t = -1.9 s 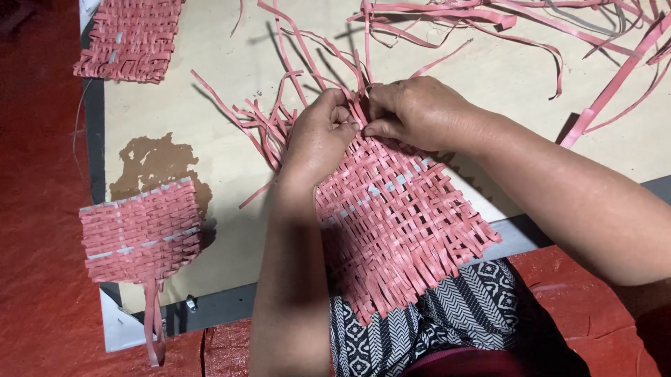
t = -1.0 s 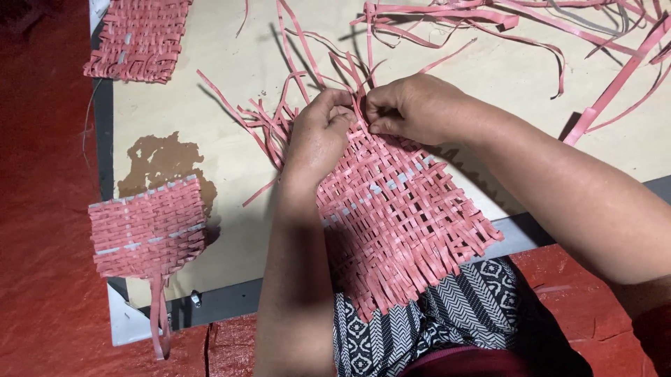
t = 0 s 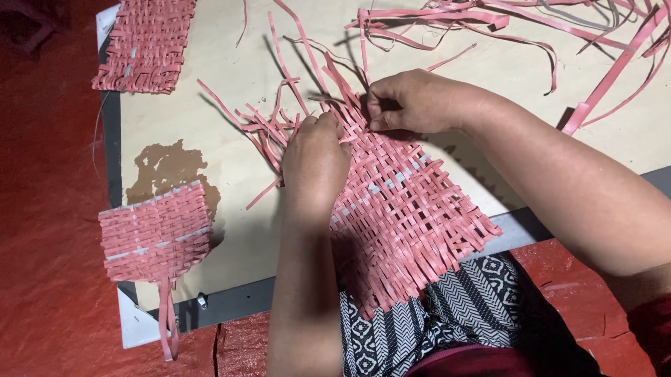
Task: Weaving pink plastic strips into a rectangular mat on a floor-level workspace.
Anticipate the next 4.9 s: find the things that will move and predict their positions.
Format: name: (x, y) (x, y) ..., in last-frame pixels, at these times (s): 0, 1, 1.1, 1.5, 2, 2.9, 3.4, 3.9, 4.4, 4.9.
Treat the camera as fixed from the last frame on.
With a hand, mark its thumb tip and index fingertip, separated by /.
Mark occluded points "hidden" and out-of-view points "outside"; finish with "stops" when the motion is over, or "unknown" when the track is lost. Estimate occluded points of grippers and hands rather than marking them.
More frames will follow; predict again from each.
left hand: (344, 151)/(338, 140) (331, 138)/(336, 139) (335, 140)/(336, 135) (333, 134)/(333, 122) (345, 140)/(349, 134) (342, 157)/(348, 139) (343, 157)/(349, 141) (350, 160)/(354, 142) (347, 143)/(342, 123) (343, 141)/(336, 108)
right hand: (373, 130)/(383, 125) (373, 135)/(380, 119) (374, 136)/(380, 119) (355, 139)/(352, 142) (363, 132)/(381, 142) (381, 134)/(383, 130) (381, 136)/(387, 131) (385, 137)/(381, 133) (385, 136)/(380, 138) (386, 134)/(385, 129)

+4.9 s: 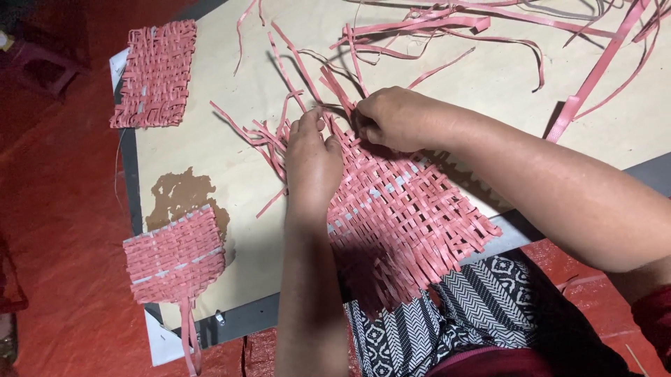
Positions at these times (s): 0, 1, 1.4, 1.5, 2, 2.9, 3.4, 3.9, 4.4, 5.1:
left hand: (331, 146)/(322, 114) (331, 129)/(330, 138) (334, 146)/(327, 115) (336, 149)/(337, 117) (331, 151)/(346, 132) (336, 152)/(345, 127) (334, 153)/(341, 127) (330, 146)/(343, 126) (335, 135)/(337, 113) (323, 172)/(326, 170)
right hand: (371, 135)/(372, 130) (358, 132)/(368, 135) (360, 128)/(370, 130) (362, 125)/(369, 129) (364, 132)/(370, 124) (364, 137)/(365, 134) (353, 144)/(353, 134) (366, 141)/(368, 135) (360, 142)/(367, 132) (368, 138)/(364, 132)

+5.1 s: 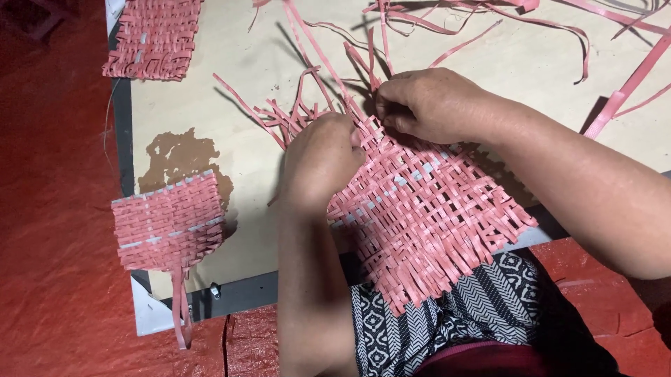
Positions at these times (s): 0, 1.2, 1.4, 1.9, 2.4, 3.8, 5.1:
left hand: (345, 156)/(348, 154) (355, 134)/(353, 120) (355, 133)/(351, 118) (352, 130)/(356, 121) (342, 132)/(350, 124) (344, 121)/(349, 125) (340, 158)/(339, 151)
right hand: (395, 123)/(392, 116) (391, 129)/(389, 123) (377, 137)/(377, 129) (378, 130)/(384, 136) (385, 135)/(390, 137) (377, 134)/(371, 125) (439, 96)/(438, 94)

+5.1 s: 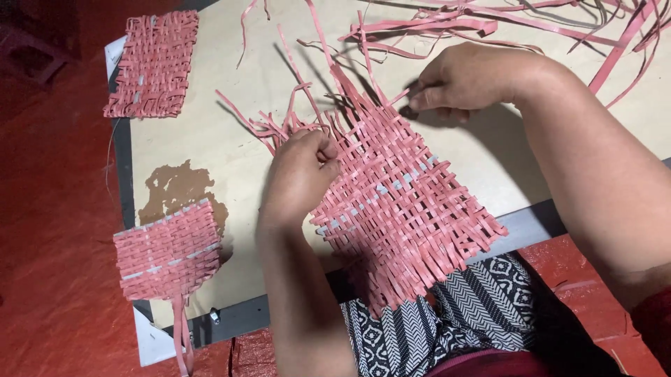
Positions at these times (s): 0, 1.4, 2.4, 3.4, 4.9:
large unfinished pink woven mat with loose strip ends: (389, 201) (353, 200) (405, 222) (411, 223) (410, 214)
left hand: (330, 169)/(329, 163) (366, 289)/(367, 270) (363, 201)/(314, 170) (367, 199)/(323, 188) (398, 188)/(358, 171)
right hand: (418, 108)/(418, 106) (400, 103)/(373, 60) (363, 170)/(348, 150) (372, 170)/(353, 153) (401, 159)/(377, 140)

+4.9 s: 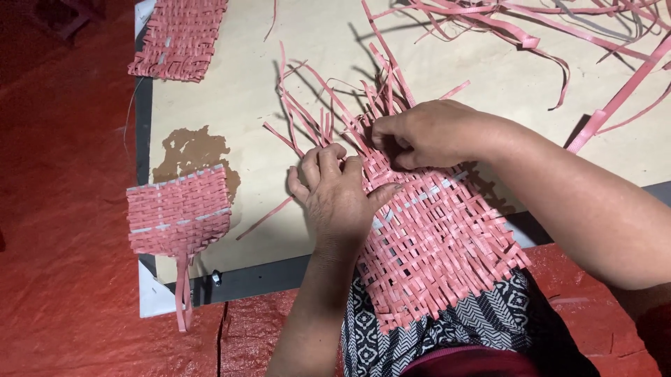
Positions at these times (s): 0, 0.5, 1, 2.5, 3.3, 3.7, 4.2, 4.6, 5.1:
large unfinished pink woven mat with loose strip ends: (407, 216) (392, 216) (395, 215) (398, 215) (395, 216) stops
left hand: (398, 190)/(360, 169) (377, 189)/(338, 166) (382, 183)/(350, 153) (406, 176)/(369, 148) (403, 173)/(372, 147) (403, 174)/(374, 145) (403, 173)/(367, 154) (404, 173)/(369, 153) (405, 171)/(365, 149)
right hand: (404, 161)/(383, 140) (398, 152)/(400, 128) (383, 159)/(362, 131) (418, 145)/(392, 117) (426, 116)/(426, 118) (434, 112)/(433, 116) (432, 105)/(420, 99) (419, 121)/(409, 111) (405, 138)/(409, 133)

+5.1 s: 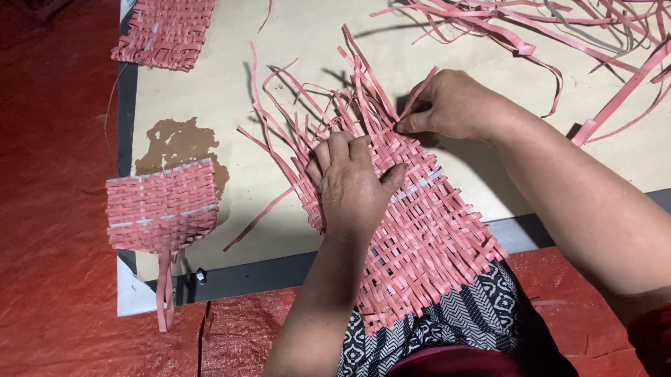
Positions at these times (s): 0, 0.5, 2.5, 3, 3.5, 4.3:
large unfinished pink woven mat with loose strip ends: (390, 215) (390, 210) (415, 184) (417, 193) (414, 187) (387, 210)
left hand: (404, 167)/(365, 143) (406, 169)/(364, 142) (432, 159)/(402, 142) (431, 163)/(401, 144) (400, 145)/(383, 135) (339, 199)/(286, 174)

